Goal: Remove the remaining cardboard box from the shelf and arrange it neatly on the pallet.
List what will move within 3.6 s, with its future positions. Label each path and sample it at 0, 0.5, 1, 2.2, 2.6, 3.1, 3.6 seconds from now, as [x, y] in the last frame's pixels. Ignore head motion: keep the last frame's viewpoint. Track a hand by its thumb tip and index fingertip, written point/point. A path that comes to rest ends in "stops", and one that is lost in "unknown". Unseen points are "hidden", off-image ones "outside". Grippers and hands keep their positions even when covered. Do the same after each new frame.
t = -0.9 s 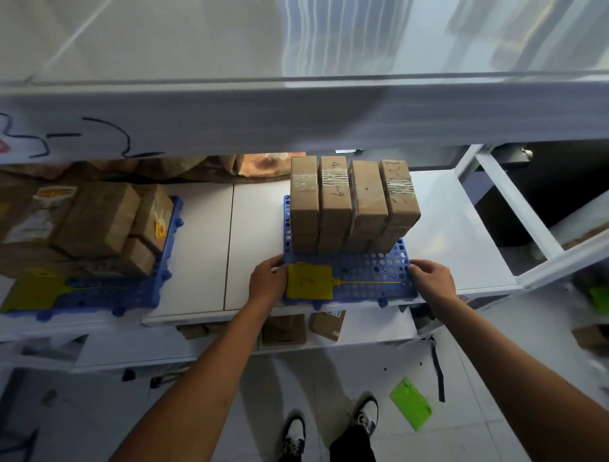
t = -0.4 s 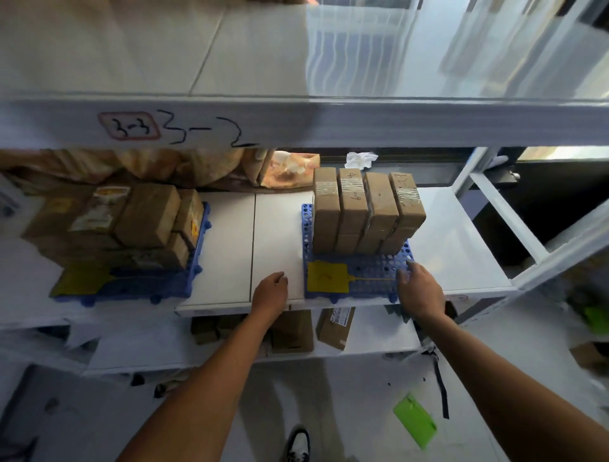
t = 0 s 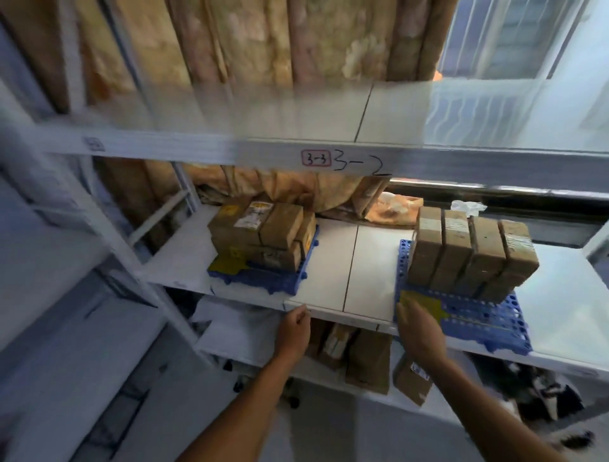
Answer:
left hand: [306, 311]/[307, 306] [227, 278]/[228, 273] [213, 228]/[209, 224] [216, 270]/[223, 265] [216, 249]/[223, 249] [219, 240]/[230, 238] [213, 229]/[222, 225]
right hand: [398, 305]/[398, 310] [298, 277]/[309, 273] [280, 233]/[290, 224] [303, 284]/[308, 280] [320, 259]/[328, 260] [311, 249]/[303, 249] [314, 243]/[323, 237]

